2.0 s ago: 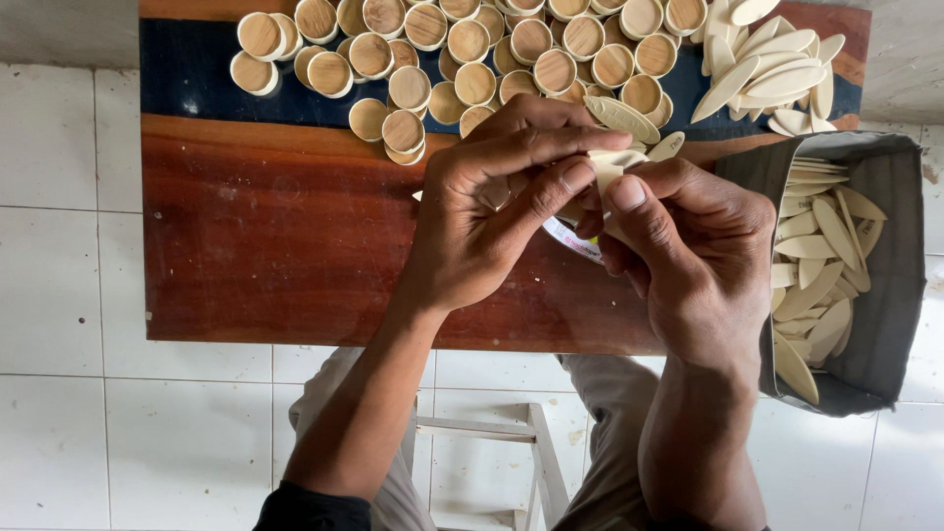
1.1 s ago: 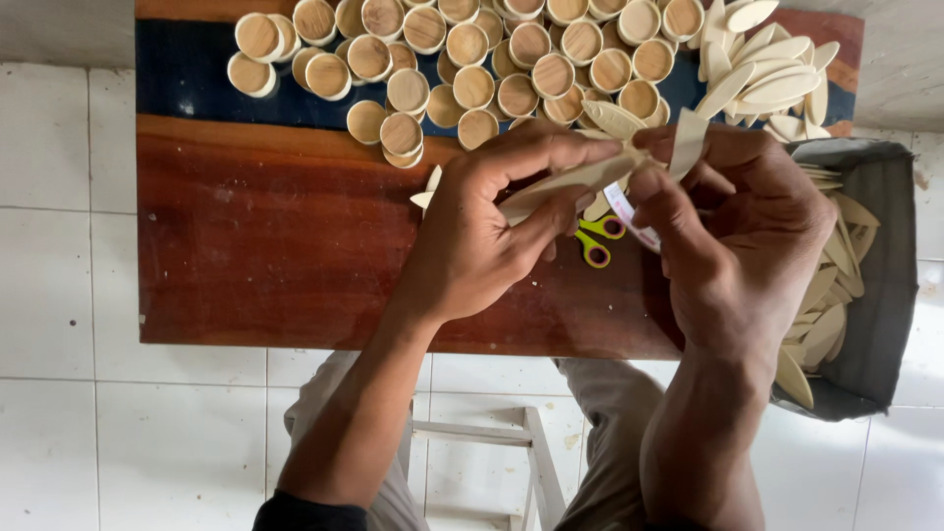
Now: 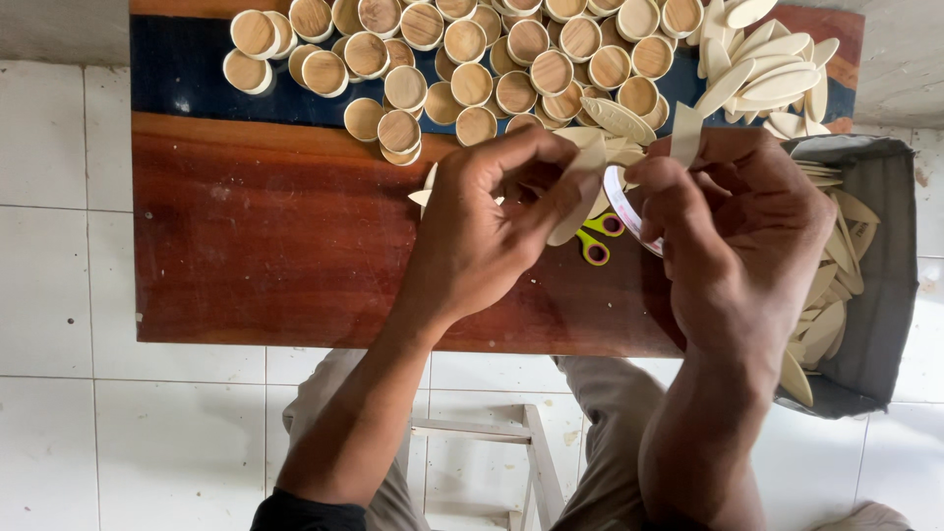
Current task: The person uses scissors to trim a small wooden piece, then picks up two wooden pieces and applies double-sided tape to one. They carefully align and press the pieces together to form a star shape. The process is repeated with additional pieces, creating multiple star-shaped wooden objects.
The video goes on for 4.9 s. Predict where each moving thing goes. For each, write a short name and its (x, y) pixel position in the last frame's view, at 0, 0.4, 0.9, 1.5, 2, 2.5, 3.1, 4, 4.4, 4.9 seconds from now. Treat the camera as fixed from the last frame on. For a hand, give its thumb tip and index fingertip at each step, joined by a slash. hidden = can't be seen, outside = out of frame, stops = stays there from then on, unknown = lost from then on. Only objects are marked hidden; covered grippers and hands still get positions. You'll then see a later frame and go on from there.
pale surfboard-shaped wooden piece: (578, 190) (593, 154) (608, 158) (644, 152) (647, 152) (648, 150) (652, 152) (650, 155) (649, 159) (609, 185)
roll of double-sided tape: (661, 209) (595, 249) (603, 239) (632, 218) (634, 219) (635, 217) (640, 219) (639, 223) (636, 227) (598, 238)
left hand: (595, 177)/(590, 181) (583, 162)/(588, 126) (583, 168)/(616, 129) (597, 180)/(617, 143) (599, 184)/(614, 143) (598, 183)/(620, 145) (602, 187)/(626, 151) (599, 186)/(622, 157) (595, 188)/(625, 162) (591, 188)/(619, 164)
right hand: (643, 159)/(666, 181) (618, 185)/(606, 222) (636, 166)/(613, 205) (626, 175)/(609, 206) (626, 184)/(615, 219) (625, 183)/(613, 210) (624, 180)/(616, 221) (623, 179)/(609, 213) (620, 179)/(609, 225) (615, 189)/(596, 237)

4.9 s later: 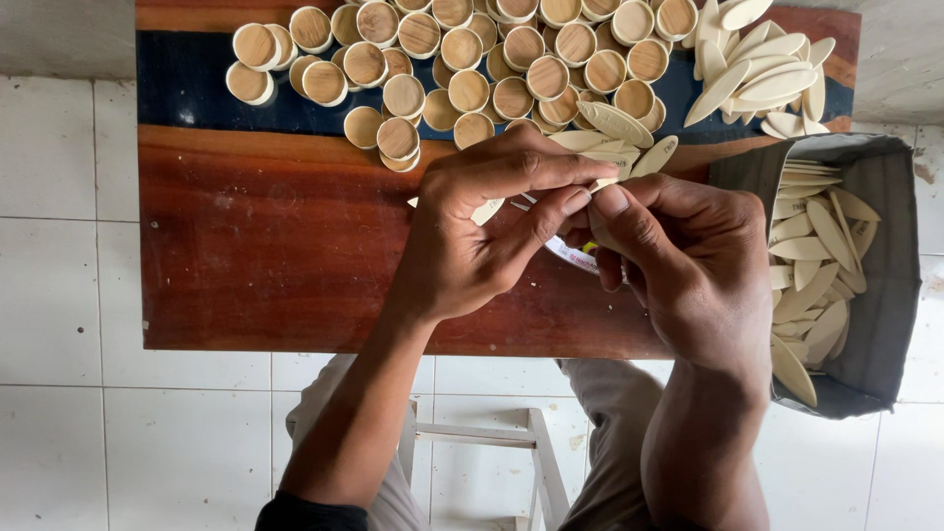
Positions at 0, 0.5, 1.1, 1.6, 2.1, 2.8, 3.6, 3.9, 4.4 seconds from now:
pale surfboard-shaped wooden piece: (600, 187) (590, 189) (581, 191) (574, 193) (579, 191) (583, 188) (588, 182) (589, 178) (589, 172)
roll of double-sided tape: (592, 240) (587, 261) (583, 265) (582, 265) (583, 264) (585, 259) (586, 252) (588, 248) (587, 244)
left hand: (582, 191)/(609, 168) (579, 197)/(601, 171) (572, 200)/(590, 176) (565, 200)/(586, 177) (568, 198)/(597, 171) (570, 198)/(600, 163) (574, 194)/(600, 159) (575, 194)/(604, 158) (575, 188)/(604, 150)
right hand: (607, 192)/(590, 239) (594, 190)/(575, 241) (591, 196)/(567, 224) (587, 195)/(568, 232) (592, 194)/(574, 228) (594, 185)/(579, 232) (592, 183)/(573, 220) (590, 180)/(574, 215) (598, 168)/(583, 211)

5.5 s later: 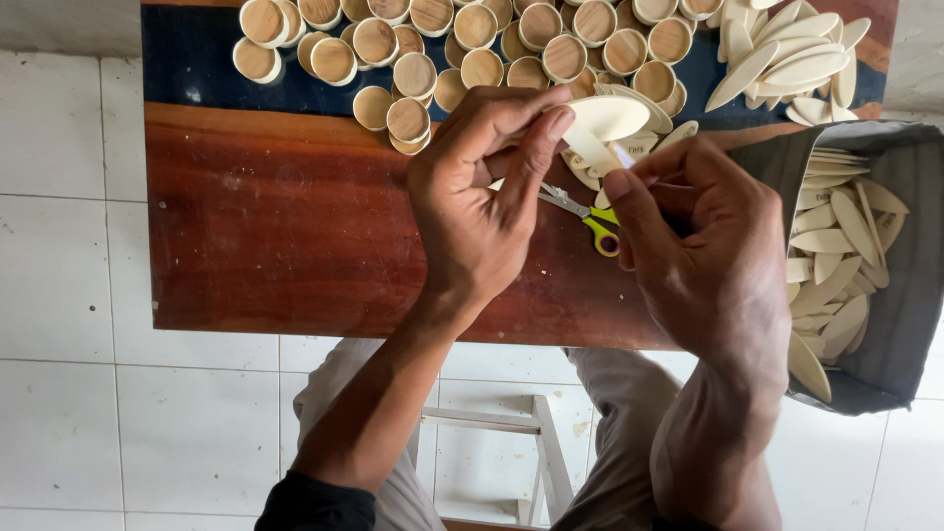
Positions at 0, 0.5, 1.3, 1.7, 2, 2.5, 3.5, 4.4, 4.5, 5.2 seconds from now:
pale surfboard-shaped wooden piece: (603, 118) (611, 112) (612, 121) (606, 121) (606, 122) (623, 125) (587, 175) (588, 144) (589, 146) (579, 155)
roll of double-sided tape: (647, 183) (669, 174) (667, 182) (665, 182) (661, 183) (686, 181) (659, 197) (686, 143) (687, 142) (672, 157)
left hand: (558, 123)/(564, 96) (559, 129)/(561, 105) (565, 123)/(569, 105) (564, 123)/(572, 102) (569, 123)/(574, 101) (572, 137)/(596, 89) (585, 187)/(586, 202) (575, 178)/(567, 178) (577, 185)/(566, 177) (559, 180)/(551, 194)
right hand: (611, 175)/(629, 205) (616, 150)/(635, 207) (621, 143)/(645, 207) (616, 142)/(643, 212) (612, 141)/(635, 205) (639, 146)/(656, 190) (615, 197)/(644, 226) (615, 162)/(649, 202) (613, 161)/(646, 199) (608, 163)/(641, 191)

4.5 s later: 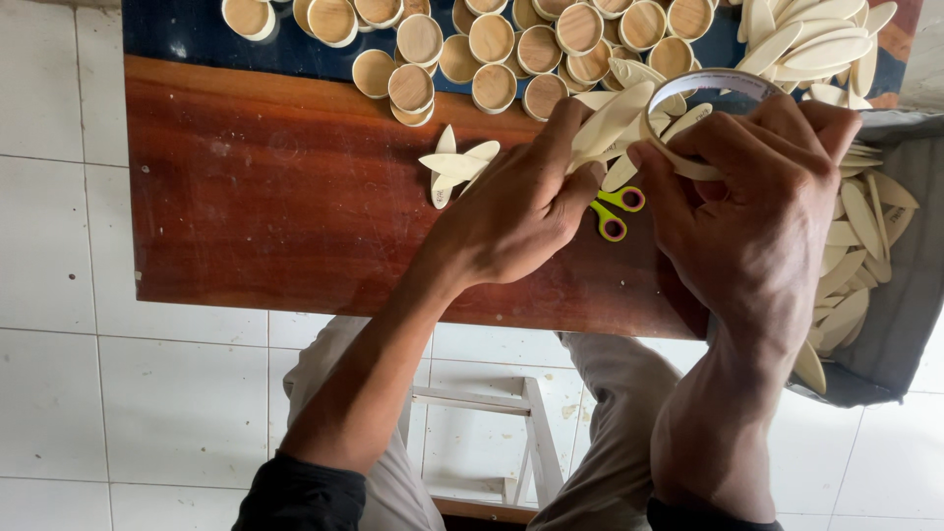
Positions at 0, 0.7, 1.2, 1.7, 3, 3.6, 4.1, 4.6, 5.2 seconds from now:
pale surfboard-shaped wooden piece: (609, 124) (596, 133) (602, 136) (605, 131) (608, 136) (596, 143) (598, 137) (600, 134) (619, 157)
roll of double-sided tape: (714, 124) (696, 139) (692, 152) (697, 147) (695, 154) (693, 161) (693, 148) (701, 136) (751, 160)
left hand: (593, 166)/(582, 157) (573, 159)/(564, 174) (577, 158)/(553, 176) (582, 158)/(570, 163) (585, 158)/(566, 171) (586, 163)/(578, 146) (561, 159)/(573, 126) (575, 154)/(586, 131) (616, 179)/(599, 169)
right hand: (632, 141)/(666, 183) (625, 143)/(659, 175) (631, 153)/(665, 200) (625, 144)/(660, 188) (631, 151)/(673, 191) (648, 166)/(667, 202) (623, 146)/(653, 184) (630, 138)/(667, 167) (674, 154)/(704, 171)

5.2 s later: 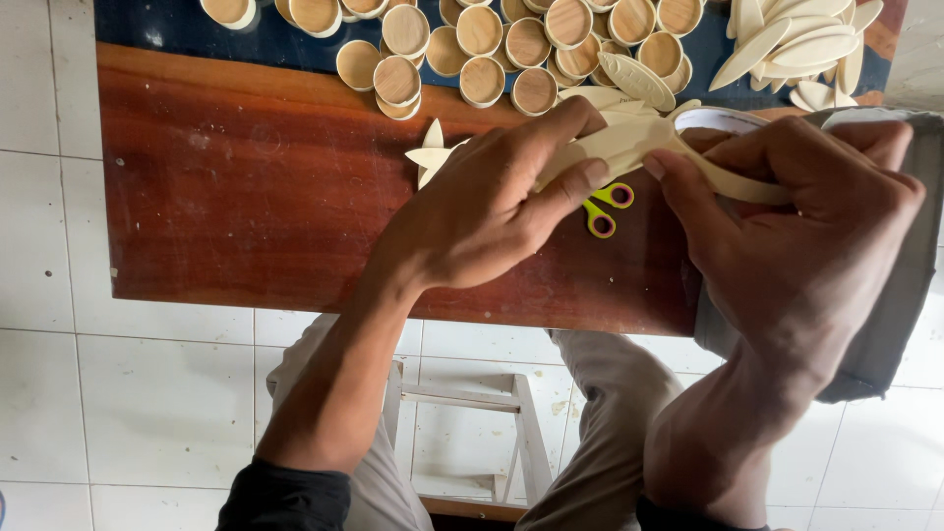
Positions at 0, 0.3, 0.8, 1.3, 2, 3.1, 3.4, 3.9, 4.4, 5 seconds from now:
pale surfboard-shaped wooden piece: (608, 150) (614, 171) (635, 202) (633, 188) (623, 197) (633, 219) (631, 226) (616, 208) (608, 205) (614, 188)
roll of double-sided tape: (740, 155) (756, 178) (778, 216) (767, 191) (765, 198) (779, 209) (776, 213) (749, 205) (736, 181) (747, 150)
left hand: (605, 172)/(587, 163) (607, 192)/(614, 171) (620, 220)/(597, 211) (617, 207)/(603, 189) (591, 228)/(597, 199) (597, 251)/(620, 241) (605, 268)/(655, 184) (650, 229)/(636, 185) (609, 213)/(599, 232) (617, 194)/(596, 194)
right hand: (663, 148)/(694, 165) (671, 176)/(723, 193) (698, 214)/(746, 237) (676, 168)/(739, 220) (678, 173)/(742, 219) (701, 201)/(758, 231) (695, 203)/(750, 234) (660, 198)/(717, 209) (674, 202)/(696, 211) (670, 170)/(688, 194)

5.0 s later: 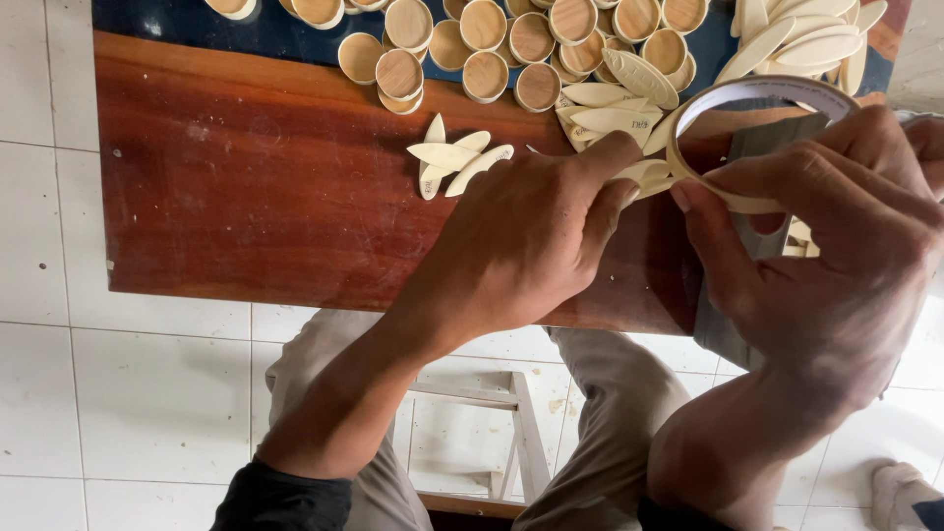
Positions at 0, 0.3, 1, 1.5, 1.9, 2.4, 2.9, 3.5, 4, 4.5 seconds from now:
pale surfboard-shaped wooden piece: (627, 181) (619, 181) (610, 189) (611, 187) (607, 186) (602, 188) (596, 188) (594, 194) stops
roll of double-sided tape: (763, 145) (760, 134) (755, 137) (755, 140) (753, 139) (746, 138) (733, 141) (716, 155) (715, 150) (713, 146)
left hand: (630, 188)/(608, 188) (619, 196)/(588, 202) (638, 197)/(604, 200) (634, 190)/(600, 210) (635, 195)/(593, 200) (632, 190)/(588, 205) (626, 189)/(577, 205) (636, 197)/(573, 215) (633, 204)/(594, 192) (634, 198)/(593, 193)
right hand: (684, 164)/(701, 189) (674, 158)/(705, 176) (669, 159)/(694, 183) (665, 166)/(695, 196) (662, 166)/(694, 200) (654, 161)/(681, 191) (655, 162)/(682, 197) (669, 194)/(693, 196) (662, 181)/(662, 175) (654, 182)/(670, 190)

